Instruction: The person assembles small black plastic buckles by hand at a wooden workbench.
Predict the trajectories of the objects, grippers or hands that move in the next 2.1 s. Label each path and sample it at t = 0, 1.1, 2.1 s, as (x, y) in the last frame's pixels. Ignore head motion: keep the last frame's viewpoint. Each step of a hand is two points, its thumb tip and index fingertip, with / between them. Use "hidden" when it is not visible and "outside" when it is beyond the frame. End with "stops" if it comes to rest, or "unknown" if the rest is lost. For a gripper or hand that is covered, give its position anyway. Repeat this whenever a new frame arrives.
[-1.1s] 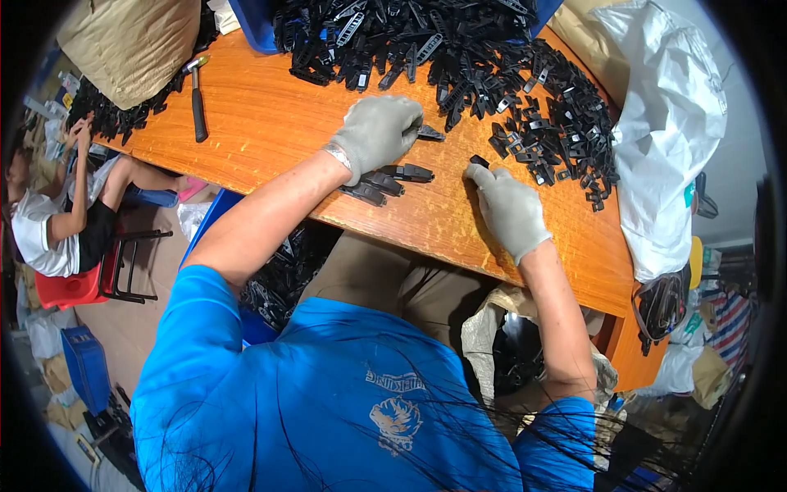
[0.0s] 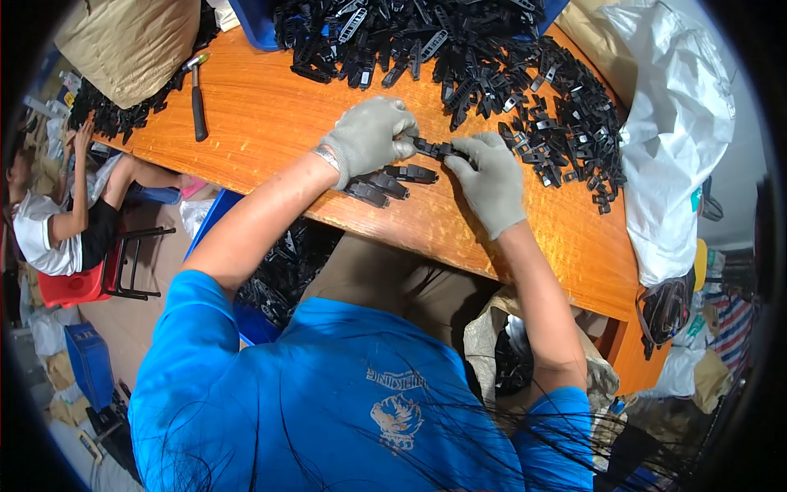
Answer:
long black plastic buckle body: (424, 146) (422, 166) (422, 166)
small black buckle clip: (448, 150) (441, 170) (441, 170)
long black plastic buckle body: hidden (456, 97) (438, 140)
small black buckle clip: hidden (484, 159) (459, 145)
left hand: (408, 149)/(407, 135) (453, 100)/(450, 86) (427, 142)/(427, 131)
right hand: (449, 160)/(451, 148) (475, 168)/(480, 152) (457, 153)/(461, 141)

